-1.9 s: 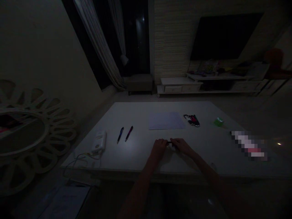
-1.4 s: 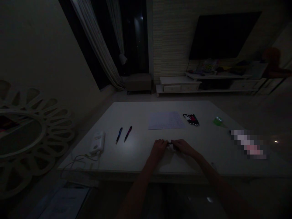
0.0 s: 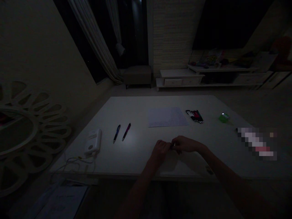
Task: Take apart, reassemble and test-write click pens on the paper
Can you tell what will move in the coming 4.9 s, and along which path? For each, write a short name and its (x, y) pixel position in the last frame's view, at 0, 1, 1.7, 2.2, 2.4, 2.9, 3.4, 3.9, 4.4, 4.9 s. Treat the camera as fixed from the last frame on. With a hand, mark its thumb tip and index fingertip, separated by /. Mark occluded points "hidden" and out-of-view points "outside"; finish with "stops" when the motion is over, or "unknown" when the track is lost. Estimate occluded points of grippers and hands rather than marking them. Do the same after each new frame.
green click pen: (172, 145) (176, 105) (173, 107) (175, 112) (175, 113) (174, 113) (173, 110) (206, 111) (202, 116) (202, 116)
magenta click pen: (126, 131) (126, 131) (126, 131) (126, 131) (126, 131) (126, 131) (126, 131) (126, 131) (126, 131) (141, 136)
left hand: (171, 148)/(171, 148) (162, 123)/(164, 122) (162, 123)/(164, 122) (162, 123)/(164, 123) (163, 124)/(164, 123) (162, 124)/(164, 123) (162, 124)/(164, 123) (162, 123)/(163, 123) (150, 126)/(150, 123) unknown
right hand: (172, 149)/(173, 150) (181, 101)/(178, 110) (174, 103)/(170, 109) (168, 113)/(168, 115) (169, 115)/(169, 118) (168, 116)/(168, 119) (171, 113)/(173, 108) (203, 113)/(205, 112) (206, 122)/(208, 119) (199, 138)/(196, 135)

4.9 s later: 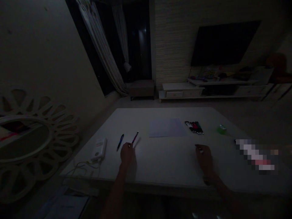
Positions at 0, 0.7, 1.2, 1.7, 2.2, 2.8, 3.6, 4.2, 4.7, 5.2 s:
magenta click pen: (143, 145) (164, 152) (164, 151) (164, 151) (164, 151) (164, 152) (164, 151) (164, 150) (164, 151) (159, 149)
right hand: (196, 148)/(194, 145) (166, 153)/(166, 157) (166, 150)/(166, 154) (166, 151)/(167, 154) (166, 151)/(167, 155) (165, 149)/(167, 155) (165, 150)/(166, 153) (166, 152)/(166, 152) (167, 149)/(168, 152) (180, 148)/(180, 146)

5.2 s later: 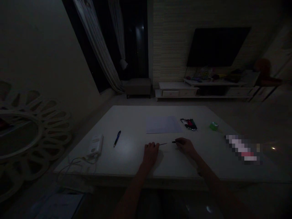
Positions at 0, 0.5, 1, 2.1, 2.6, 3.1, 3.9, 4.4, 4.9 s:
black pen grip section: (175, 142) (167, 142) stops
thin pen ink refill: (163, 144) (162, 144) (162, 144) (166, 146) (167, 146) (167, 146) (167, 146) (167, 146) (169, 148)
left hand: (156, 149)/(158, 147) (156, 149)/(158, 147) (156, 149)/(157, 147) (158, 150)/(160, 148) (159, 151)/(162, 147) (134, 146)/(135, 144) (136, 147)/(132, 140) (155, 150)/(156, 146) (157, 147)/(158, 145)
right hand: (176, 143)/(175, 141) (169, 140)/(168, 139) (171, 144)/(171, 144) (173, 147)/(173, 147) (180, 152)/(182, 144) (200, 153)/(201, 145) (202, 150)/(204, 143) (173, 149)/(173, 147) (175, 148)/(173, 149)

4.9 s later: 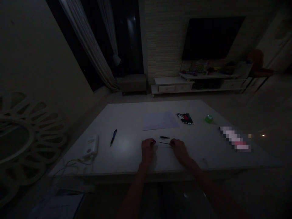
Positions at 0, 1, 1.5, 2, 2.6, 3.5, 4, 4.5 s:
magenta click pen: (153, 143) (154, 143) (152, 142) (154, 143) (154, 142) (156, 143) (160, 144) (160, 144)
thin pen ink refill: (166, 144) (161, 142) (158, 140) (159, 141) (159, 140) hidden hidden hidden
left hand: (154, 143)/(154, 142) (155, 146)/(157, 145) (153, 144)/(155, 143) (154, 146)/(156, 144) (153, 146)/(156, 144) (155, 146)/(157, 144) (158, 147)/(159, 145) (159, 147)/(159, 145)
right hand: (171, 144)/(170, 144) (164, 144)/(163, 140) (164, 139)/(163, 139) (163, 139)/(163, 140) (164, 140)/(163, 136) (165, 141)/(164, 140) (162, 143)/(163, 146) (163, 143)/(165, 147)

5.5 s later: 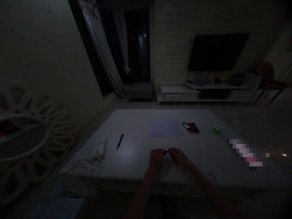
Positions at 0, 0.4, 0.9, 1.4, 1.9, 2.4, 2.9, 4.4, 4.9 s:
magenta click pen: (166, 151) (167, 153) (168, 153) (168, 153) (167, 155) (181, 138) (173, 121) (172, 123) (173, 124)
left hand: (164, 155)/(165, 154) (164, 155)/(165, 154) (165, 156)/(165, 155) (165, 156)/(166, 155) (164, 156)/(167, 152) (157, 149)/(159, 144) (161, 134)/(161, 134) stops
right hand: (169, 149)/(172, 157) (170, 149)/(173, 157) (171, 150)/(174, 158) (171, 150)/(174, 159) (168, 157)/(165, 156) (180, 143)/(180, 143) (177, 116)/(175, 124) (166, 123)/(166, 126) (168, 127)/(168, 129)

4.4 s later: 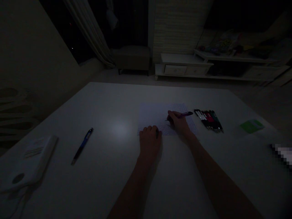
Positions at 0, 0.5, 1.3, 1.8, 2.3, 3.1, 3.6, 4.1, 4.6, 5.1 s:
magenta click pen: (182, 116) (182, 116) (179, 111) (185, 111) (224, 122) (229, 125) stops
blue click pen: (83, 145) (83, 145) (83, 145) (83, 145) (83, 145) (84, 144) (165, 157) (169, 170) (167, 164) (169, 161)
left hand: (160, 132)/(158, 133) (160, 133)/(158, 133) (160, 132)/(158, 133) (160, 132)/(158, 133) (159, 131)/(157, 132) (79, 155)/(72, 151) (164, 193)/(162, 186) (165, 183)/(172, 178) (162, 174)/(167, 171) (161, 173)/(165, 169)
right hand: (169, 113)/(168, 118) (171, 118)/(170, 122) (174, 114)/(177, 107) (187, 115)/(185, 108) (222, 122)/(222, 120) (238, 156)/(233, 147) (165, 183)/(164, 171) (175, 184)/(171, 186) (177, 179)/(175, 176) (180, 174)/(178, 176)

